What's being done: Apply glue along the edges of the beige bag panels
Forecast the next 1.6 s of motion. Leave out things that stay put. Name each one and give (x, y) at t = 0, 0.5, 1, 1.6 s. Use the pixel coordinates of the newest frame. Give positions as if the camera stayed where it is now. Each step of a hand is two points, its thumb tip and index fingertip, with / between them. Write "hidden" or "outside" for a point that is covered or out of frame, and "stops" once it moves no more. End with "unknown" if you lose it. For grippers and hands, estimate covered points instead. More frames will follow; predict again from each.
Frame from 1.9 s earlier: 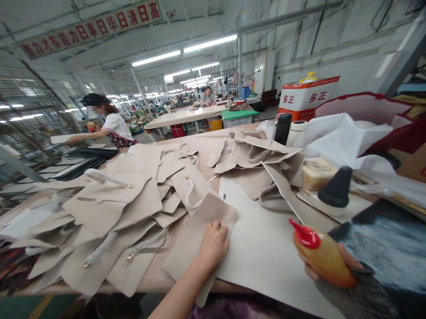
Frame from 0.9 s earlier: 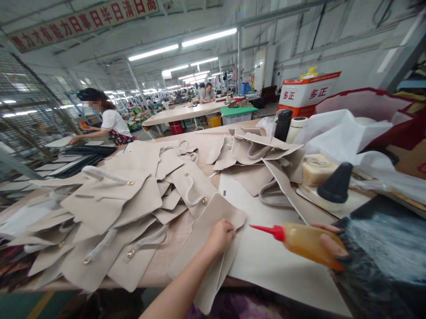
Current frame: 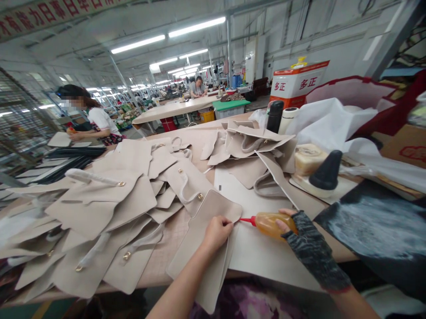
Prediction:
glue squeeze bottle with red nozzle: (273, 224) (272, 225) (273, 234) (271, 260)
right hand: (280, 221)/(281, 212) (280, 220)/(280, 210) (279, 228)/(280, 220) (280, 250)/(278, 241)

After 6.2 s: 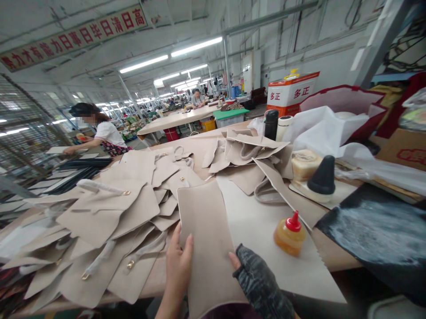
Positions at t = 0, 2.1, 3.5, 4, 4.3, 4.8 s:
glue squeeze bottle with red nozzle: (290, 237) hidden hidden hidden hidden (298, 242)
beige bag panel with handle: (206, 244) (240, 148) stops
beige bag panel with handle: (184, 180) (192, 197) (206, 216) (200, 230) (184, 249) (194, 227)
left hand: (190, 234)/(181, 222) (191, 213)/(200, 204) (184, 239)/(182, 223) (176, 223)/(185, 221) (184, 200)/(191, 208) (187, 243)/(193, 234)

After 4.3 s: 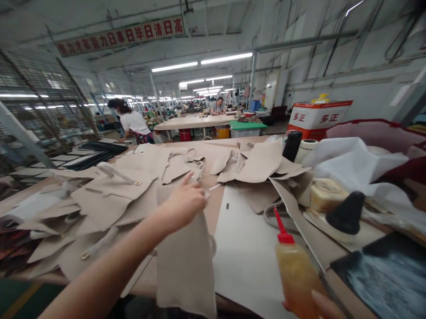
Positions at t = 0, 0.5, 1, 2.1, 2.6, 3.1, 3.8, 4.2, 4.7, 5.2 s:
glue squeeze bottle with red nozzle: hidden (309, 276) (286, 271) (216, 214) (308, 273) (280, 259) (261, 236) (260, 229) (261, 231) (259, 243)
beige bag panel with handle: (185, 253) (196, 231) (187, 186) (171, 226) (206, 249) (204, 246) (202, 242) stops
left hand: (197, 203)/(202, 212) (188, 247)/(195, 239) (184, 207)/(190, 196) (184, 236)/(190, 229) (228, 259)/(221, 252) unknown

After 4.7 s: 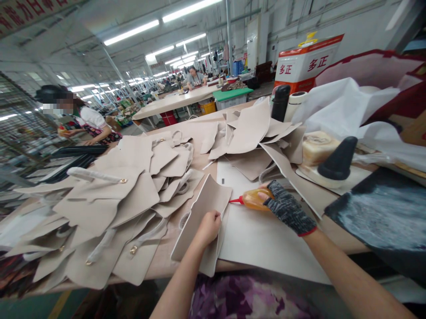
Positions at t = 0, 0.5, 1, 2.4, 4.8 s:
glue squeeze bottle with red nozzle: (256, 199) (256, 211) (256, 231) (296, 220) hidden
beige bag panel with handle: (203, 222) (203, 222) (204, 221) (205, 222) (246, 131)
left hand: (218, 218)/(223, 220) (218, 218)/(223, 220) (219, 218)/(223, 220) (223, 236)/(228, 233) (192, 164)/(186, 156)
right hand: (261, 194)/(261, 189) (261, 203)/(259, 199) (261, 221)/(260, 217) (303, 226)/(284, 217) unknown

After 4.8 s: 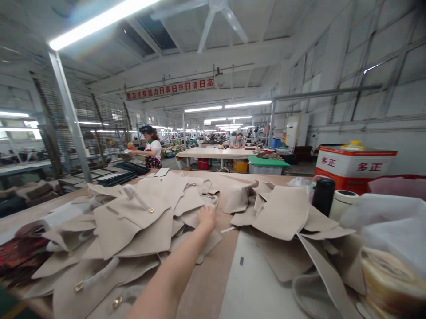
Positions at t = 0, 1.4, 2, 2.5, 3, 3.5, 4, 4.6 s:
beige bag panel with handle: (198, 215) (206, 222) (192, 293) (188, 292) outside outside outside outside
left hand: (217, 220)/(213, 208) (187, 206)/(188, 197) (228, 266)/(231, 255) outside outside (232, 310)/outside (235, 312)/outside (236, 312)/(237, 316)

